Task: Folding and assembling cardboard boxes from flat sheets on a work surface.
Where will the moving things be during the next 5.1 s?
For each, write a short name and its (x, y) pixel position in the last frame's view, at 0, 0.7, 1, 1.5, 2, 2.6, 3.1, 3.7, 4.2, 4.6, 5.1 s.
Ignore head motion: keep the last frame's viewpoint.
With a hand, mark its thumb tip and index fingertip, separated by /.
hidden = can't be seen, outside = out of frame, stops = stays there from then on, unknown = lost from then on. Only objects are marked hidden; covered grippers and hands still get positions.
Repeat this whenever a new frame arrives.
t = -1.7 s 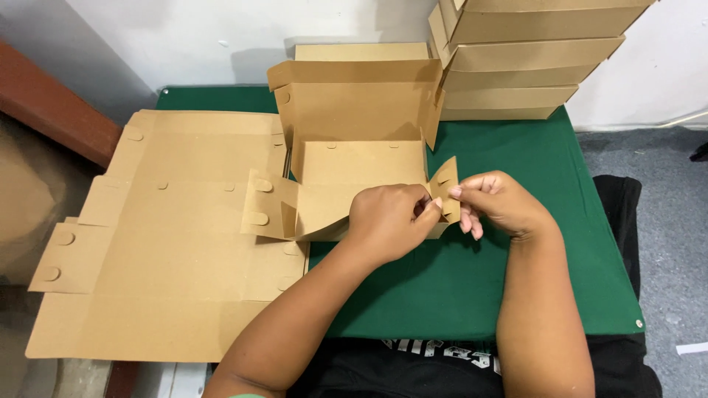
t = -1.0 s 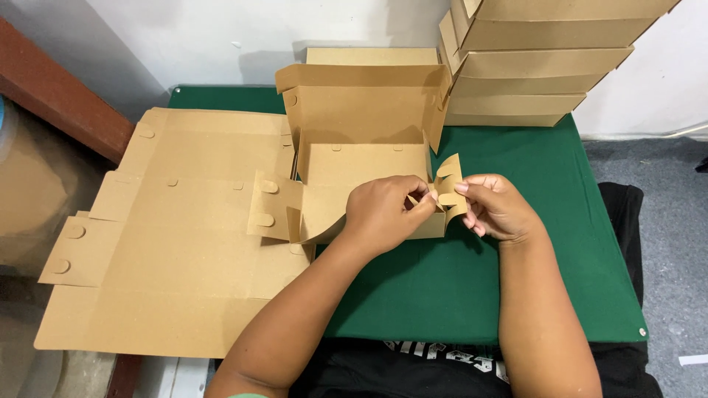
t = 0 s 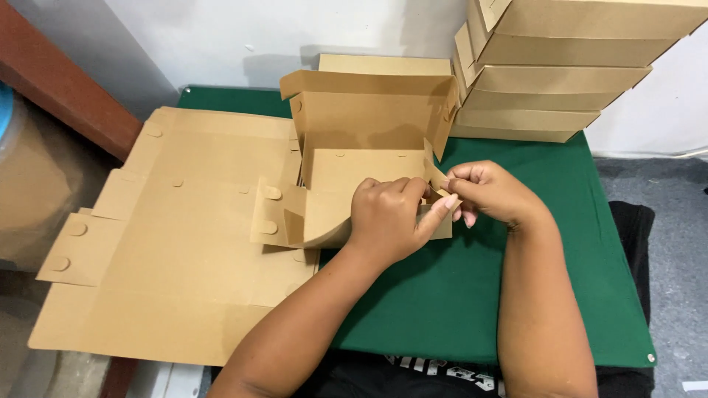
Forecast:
partly folded brown cardboard box: (363, 168) (365, 168) (368, 148) (322, 112) (341, 139) (350, 128) (307, 155) (368, 185) (350, 188) (317, 214) (329, 207)
left hand: (450, 201)/(425, 198) (468, 221)/(449, 193) (464, 202)/(477, 174) (439, 176)/(442, 135) (416, 173)/(408, 151) (410, 131)/(384, 74) (323, 86)/(343, 65) (365, 124)/(282, 68) (284, 103)/(259, 75) (248, 80)/(230, 62) (303, 94)/(285, 52)
right hand: (446, 188)/(445, 199) (461, 181)/(461, 195) (501, 159)/(502, 174) (460, 156)/(458, 154) (429, 164)/(430, 170) (423, 174)/(420, 175) (443, 167)/(435, 155) (462, 158)/(469, 125) (472, 150)/(533, 105) (470, 221)/(406, 160) (395, 196)/(383, 202)

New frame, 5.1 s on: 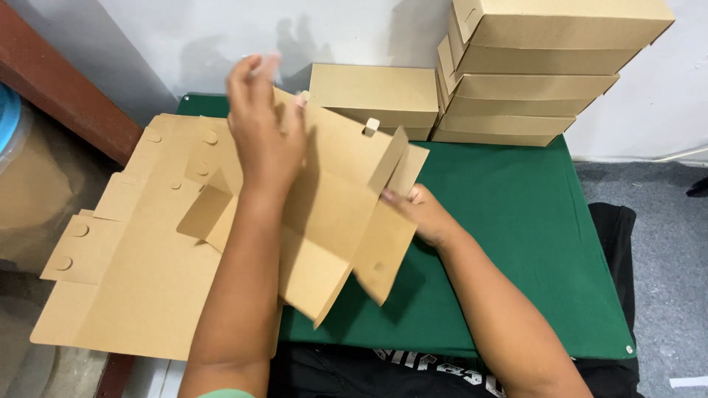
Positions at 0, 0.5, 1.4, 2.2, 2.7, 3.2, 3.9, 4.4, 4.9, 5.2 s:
partly folded brown cardboard box: (321, 205) (330, 168) (338, 163) (339, 146) (336, 149) (333, 146) (330, 144) stops
left hand: (295, 99)/(278, 60) (389, 203)/(390, 163) (392, 264)/(381, 226) (370, 175)/(369, 185) (381, 191)/(381, 192) (386, 199)/(386, 198) (384, 196)/(381, 199) (388, 196)/(383, 197) (381, 192)/(382, 181) (381, 193)/(383, 182)
right hand: (383, 194)/(373, 201) (444, 157)/(453, 149) (439, 175)/(443, 178) (443, 172)/(447, 182) (428, 172)/(438, 187) (407, 193)/(413, 196) (401, 190)/(410, 193) stops

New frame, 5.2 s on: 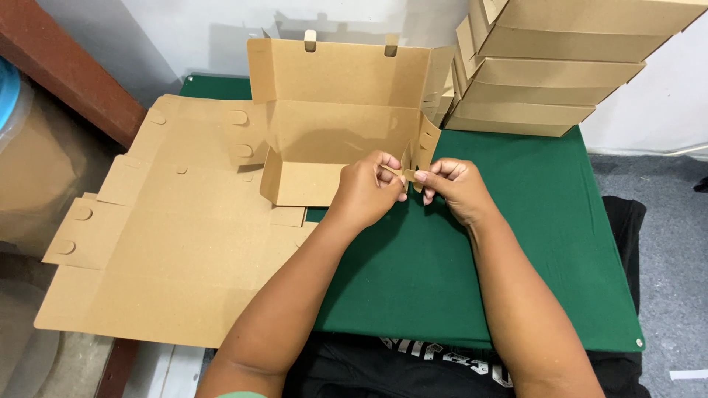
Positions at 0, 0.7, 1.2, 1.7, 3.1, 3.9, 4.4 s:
partly folded brown cardboard box: (342, 127) (339, 128) (339, 130) (344, 135) (340, 186) stops
left hand: (395, 183)/(398, 171) (396, 186)/(395, 170) (400, 183)/(404, 164) (414, 191)/(419, 173) (410, 159)/(410, 157) (414, 163)/(409, 161) (421, 161)/(417, 158)
right hand: (415, 177)/(423, 184) (414, 179)/(420, 181) (417, 180)/(418, 181) (424, 163)/(433, 153) (430, 154)/(430, 159) (429, 157)/(433, 165) (440, 149)/(434, 162)

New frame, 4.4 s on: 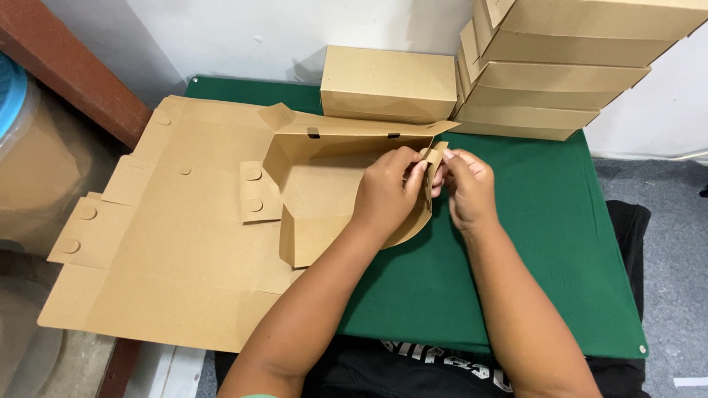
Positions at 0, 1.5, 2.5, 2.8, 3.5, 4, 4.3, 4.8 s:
partly folded brown cardboard box: (345, 190) (352, 186) (363, 186) (369, 176) (262, 120) (309, 111) (345, 124) (376, 89)
left hand: (423, 165)/(419, 162) (431, 196)/(432, 180) (356, 158)/(353, 126) (321, 129)/(323, 133) (192, 84)/(188, 65) (255, 137)/(179, 72) (333, 168)/(271, 114) (364, 187)/(377, 157)
right hand: (442, 152)/(436, 165) (438, 161)/(448, 170) (451, 175)/(459, 185) (469, 152)/(460, 164) (449, 164)/(444, 170) (442, 193)/(415, 193) (426, 171)/(427, 180) (451, 156)/(451, 163)

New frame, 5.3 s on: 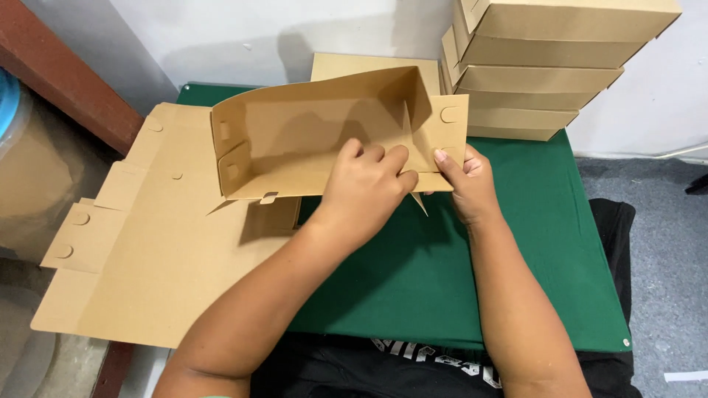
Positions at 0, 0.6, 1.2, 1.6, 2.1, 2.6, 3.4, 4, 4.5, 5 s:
partly folded brown cardboard box: (326, 138) (334, 139) (326, 141) (336, 118) (342, 152) (330, 149) (341, 150) (328, 145) stops
left hand: (396, 172)/(400, 183) (408, 187)/(414, 189) (395, 188)/(404, 186) (407, 168)/(419, 165) (425, 168)/(396, 150) (400, 147)/(388, 143) (389, 156)/(385, 156) (391, 158)/(386, 157) (396, 156)/(393, 155) (394, 162)/(390, 156)
right hand: (435, 153)/(436, 160) (442, 150)/(446, 153) (424, 155)/(428, 160) (439, 142)/(444, 147) (431, 161)/(433, 164) (439, 147)/(437, 158) (454, 145)/(448, 148) (416, 167)/(423, 152) (414, 167)/(420, 165) (416, 162)/(420, 165)

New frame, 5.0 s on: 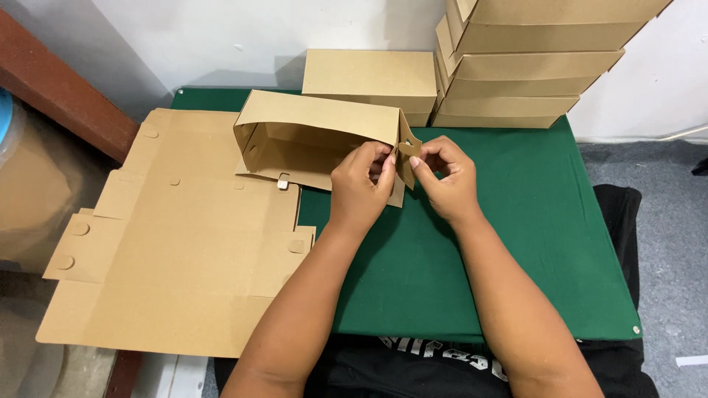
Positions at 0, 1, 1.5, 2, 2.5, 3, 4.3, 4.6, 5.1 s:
partly folded brown cardboard box: (323, 142) (326, 133) (325, 131) (325, 123) (320, 143) (325, 108) (331, 121) (331, 125) (331, 130)
left hand: (391, 158)/(387, 153) (390, 161)/(390, 161) (387, 159)/(389, 162) (385, 161)/(387, 166) (388, 159)/(387, 159) (393, 162)/(391, 169) (404, 157)/(399, 160) stops

